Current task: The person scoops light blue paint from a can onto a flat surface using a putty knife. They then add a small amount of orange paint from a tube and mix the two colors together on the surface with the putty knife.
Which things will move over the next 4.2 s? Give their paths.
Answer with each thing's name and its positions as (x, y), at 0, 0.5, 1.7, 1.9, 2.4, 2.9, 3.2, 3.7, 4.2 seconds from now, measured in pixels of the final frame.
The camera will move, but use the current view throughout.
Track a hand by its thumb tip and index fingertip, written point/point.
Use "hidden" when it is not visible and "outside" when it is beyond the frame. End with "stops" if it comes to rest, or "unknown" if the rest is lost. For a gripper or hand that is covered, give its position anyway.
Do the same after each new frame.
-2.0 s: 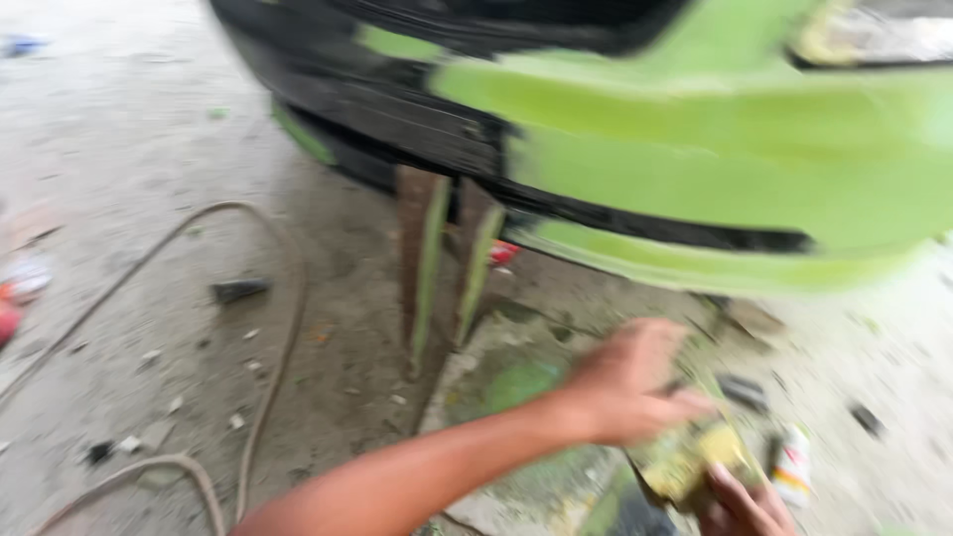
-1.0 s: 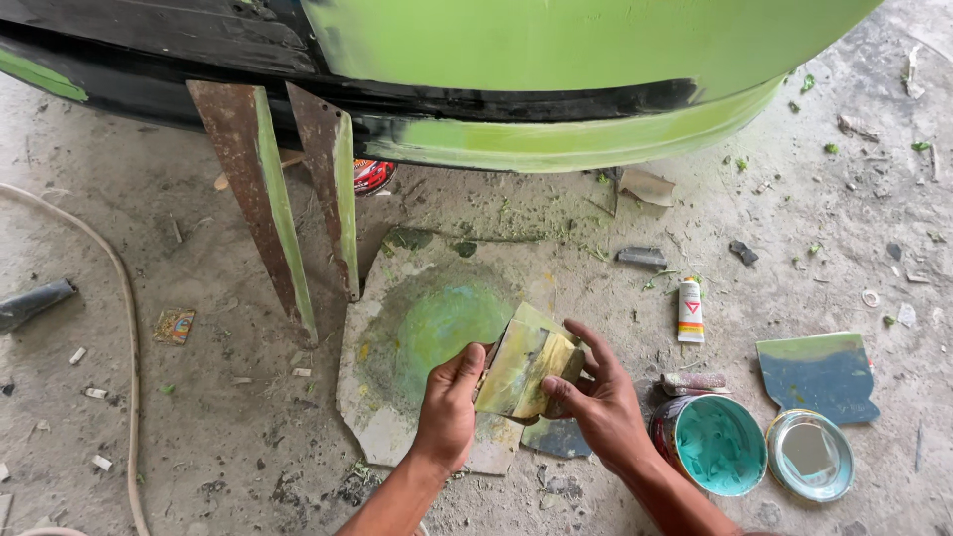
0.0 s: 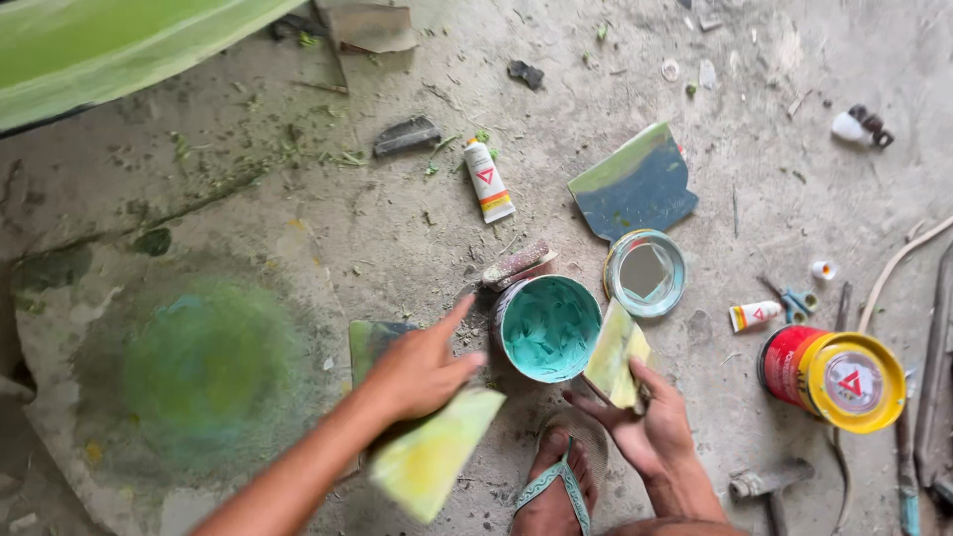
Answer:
wide metal putty scraper: (435, 451) (513, 448) (525, 436) (525, 434) (529, 430) (526, 431) (520, 434) (512, 435) (295, 498)
narrower putty scraper with yellowish grip: (616, 354) (637, 281) (575, 310) (570, 304) (563, 300) (553, 300) (550, 302) (547, 325) (596, 296)
left hand: (481, 356)/(473, 292) (525, 350)/(493, 293) (539, 342)/(528, 285) (539, 340)/(531, 282) (530, 336)/(526, 281) (531, 339)/(526, 282) (530, 339)/(524, 282) (530, 339)/(524, 283) (297, 379)/(318, 391)
right hand: (631, 359)/(610, 341) (659, 284)/(644, 275) (584, 311)/(579, 307) (573, 300)/(568, 299) (562, 295)/(557, 291) (561, 308)/(540, 293) (562, 309)/(539, 306) (559, 329)/(558, 337) (622, 286)/(585, 291)

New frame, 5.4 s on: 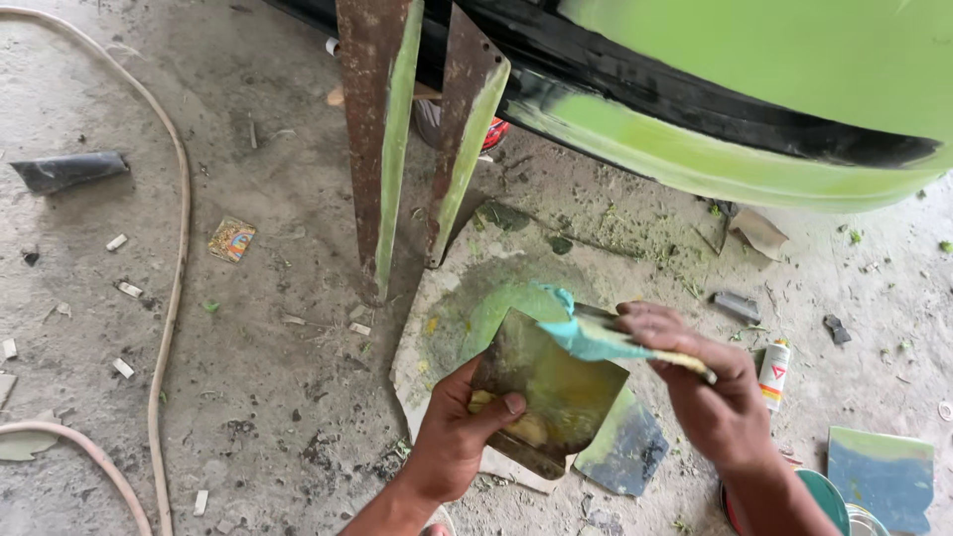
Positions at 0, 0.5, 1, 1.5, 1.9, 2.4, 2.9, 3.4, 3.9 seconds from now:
wide metal putty scraper: (545, 392) (514, 412) (515, 412) (506, 404) (483, 394) (503, 369) (495, 363) (467, 345) (566, 360)
narrower putty scraper with yellowish grip: (625, 337) (575, 360) (579, 345) (584, 334) (598, 341) (599, 357) (591, 368) (613, 352) (701, 331)
left hand: (526, 400)/(530, 372) (507, 403)/(514, 381) (496, 403)/(499, 370) (485, 401)/(484, 372) (464, 402)/(456, 363) (484, 372)/(490, 351) (477, 372)/(478, 341) (446, 355)/(447, 323) (542, 372)/(559, 346)
right hand: (654, 364)/(645, 339) (614, 378)/(566, 388) (642, 392)/(569, 372) (637, 380)/(574, 358) (626, 366)/(585, 355) (615, 364)/(578, 351) (611, 371)/(572, 366) (640, 353)/(624, 357) (699, 311)/(661, 280)

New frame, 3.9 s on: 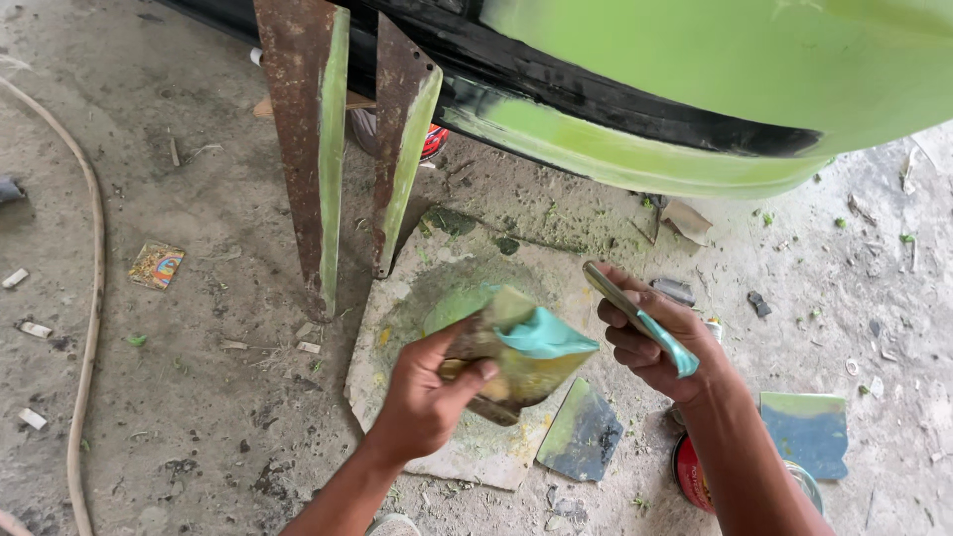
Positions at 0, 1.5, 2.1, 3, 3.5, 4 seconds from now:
wide metal putty scraper: (515, 357) (533, 356) (527, 362) (519, 354) (515, 362) (471, 337)
narrower putty scraper with yellowish grip: (637, 317) (628, 304) (576, 321) (567, 333) (562, 332) (607, 279)
left hand: (493, 372)/(507, 345) (511, 361)/(522, 344) (503, 364)/(506, 328) (498, 357)/(496, 311) (489, 363)/(486, 321) (452, 348)/(452, 330)
right hand: (633, 299)/(598, 273) (623, 292)/(590, 271) (575, 321)/(566, 290) (569, 319)/(544, 304) (568, 316)/(550, 301) (621, 290)/(618, 274)

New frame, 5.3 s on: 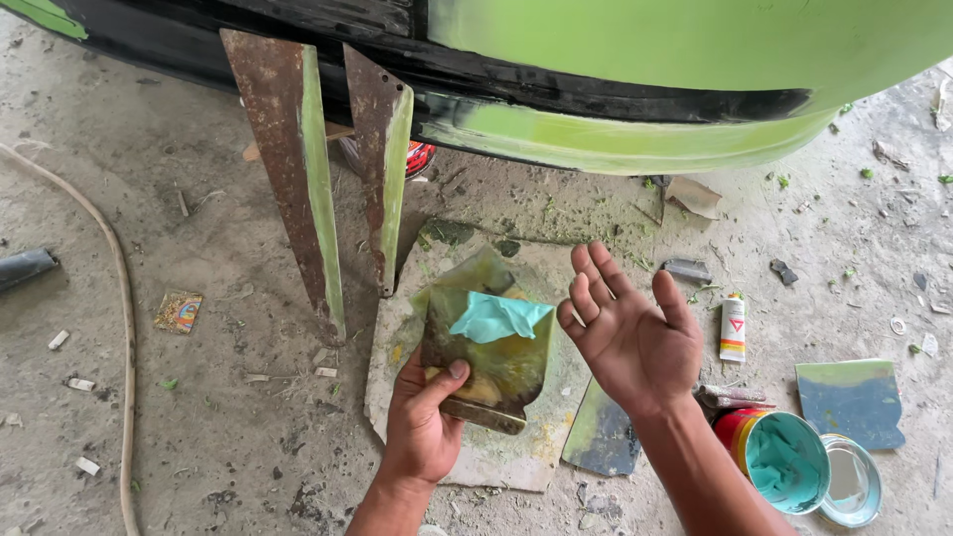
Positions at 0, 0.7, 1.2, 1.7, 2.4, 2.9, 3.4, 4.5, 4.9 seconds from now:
wide metal putty scraper: (485, 357) (497, 366) (483, 373) (517, 388) (597, 398) (612, 389) (624, 384) (655, 393) (664, 400)
narrower putty scraper with yellowish grip: (474, 278) (486, 286) (487, 295) (545, 310) (713, 339) (736, 402) (752, 373) (724, 458) (739, 440)
left hand: (463, 365)/(458, 329) (471, 373)/(472, 333) (455, 380)/(453, 337) (490, 390)/(492, 351) (572, 401)/(571, 373) (589, 388)/(589, 353) (601, 384)/(609, 348) (631, 394)/(642, 358) (640, 398)/(649, 361)
right hand: (659, 272)/(593, 244) (631, 304)/(579, 262) (708, 370)/(684, 373) (857, 495)/(804, 457) (736, 361)/(714, 332) (727, 400)/(694, 386) (764, 366)/(750, 342) (675, 397)/(658, 398) (668, 400)/(655, 403)

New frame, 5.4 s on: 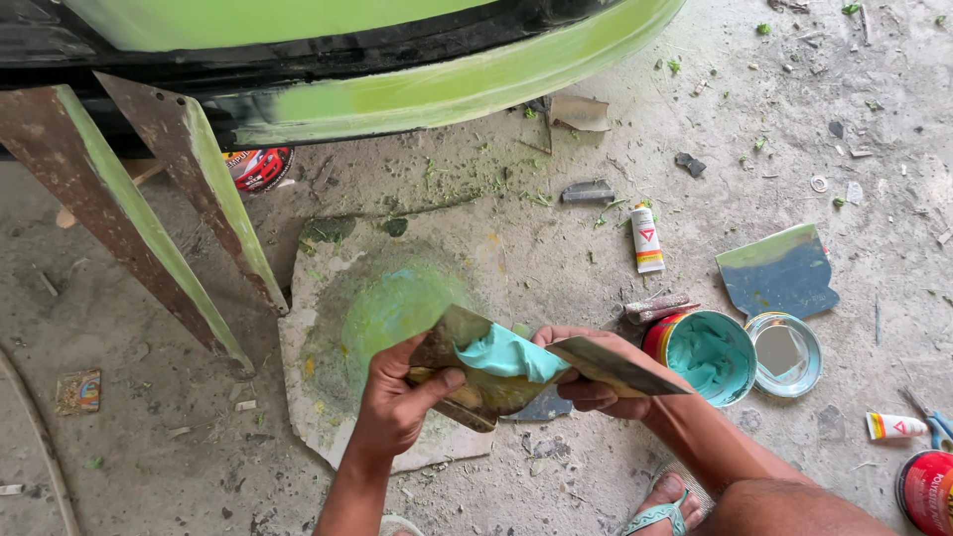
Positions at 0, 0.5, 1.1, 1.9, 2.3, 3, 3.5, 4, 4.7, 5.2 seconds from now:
wide metal putty scraper: (484, 369) (492, 377) (508, 391) (474, 360) (439, 390) (443, 411) (444, 353) (471, 364) (449, 374) (435, 381)
narrower putty scraper with yellowish grip: (618, 368) (608, 394) (549, 361) (579, 305) (572, 320) (506, 345) (558, 323) (523, 336) (537, 304) (489, 352)
left hand: (464, 377)/(469, 337) (469, 382)/(476, 346) (484, 399)/(486, 357) (455, 369)/(449, 329) (421, 382)/(434, 364) (433, 383)/(450, 369) (448, 385)/(433, 348) (477, 400)/(449, 343) (449, 395)/(449, 372) (444, 396)/(450, 384)
right hand: (552, 357)/(539, 356) (537, 360)/(528, 371) (527, 334)/(527, 339) (595, 322)/(585, 310) (576, 329)/(575, 305) (527, 339)/(513, 311) (555, 321)/(554, 310) (512, 330)/(515, 322) (549, 316)/(528, 315) (528, 352)/(483, 376)

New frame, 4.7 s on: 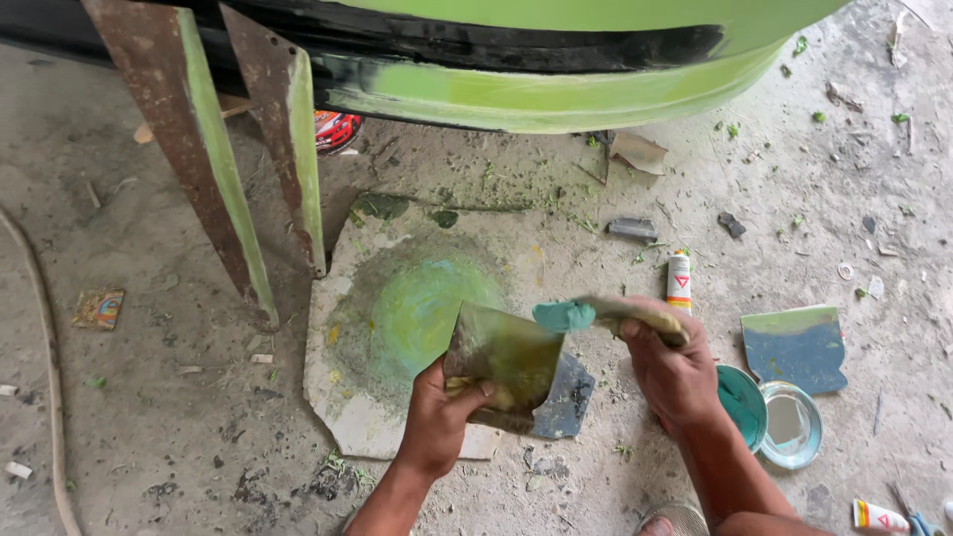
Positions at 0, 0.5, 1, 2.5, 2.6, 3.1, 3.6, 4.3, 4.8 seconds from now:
wide metal putty scraper: (502, 366) (495, 369) (507, 390) (468, 315) (462, 330) (526, 353) (528, 347) (521, 346) (637, 400)
narrower putty scraper with yellowish grip: (618, 316) (571, 350) (605, 322) (636, 370) (678, 383) (747, 469) (763, 482) (791, 510) (741, 389)
left hand: (498, 386)/(502, 365) (501, 385)/(509, 375) (495, 399)/(488, 358) (467, 340)/(458, 316) (460, 352)/(454, 330) (522, 368)/(514, 337) (527, 365)/(516, 329) (518, 369)/(511, 334) (625, 407)/(634, 387)
right hand: (626, 330)/(610, 323) (608, 357)/(562, 370) (624, 337)/(595, 341) (658, 376)/(627, 353) (716, 393)/(687, 362) (731, 501)/(739, 456) (745, 518)/(748, 476) outside/(792, 505) (772, 418)/(741, 394)

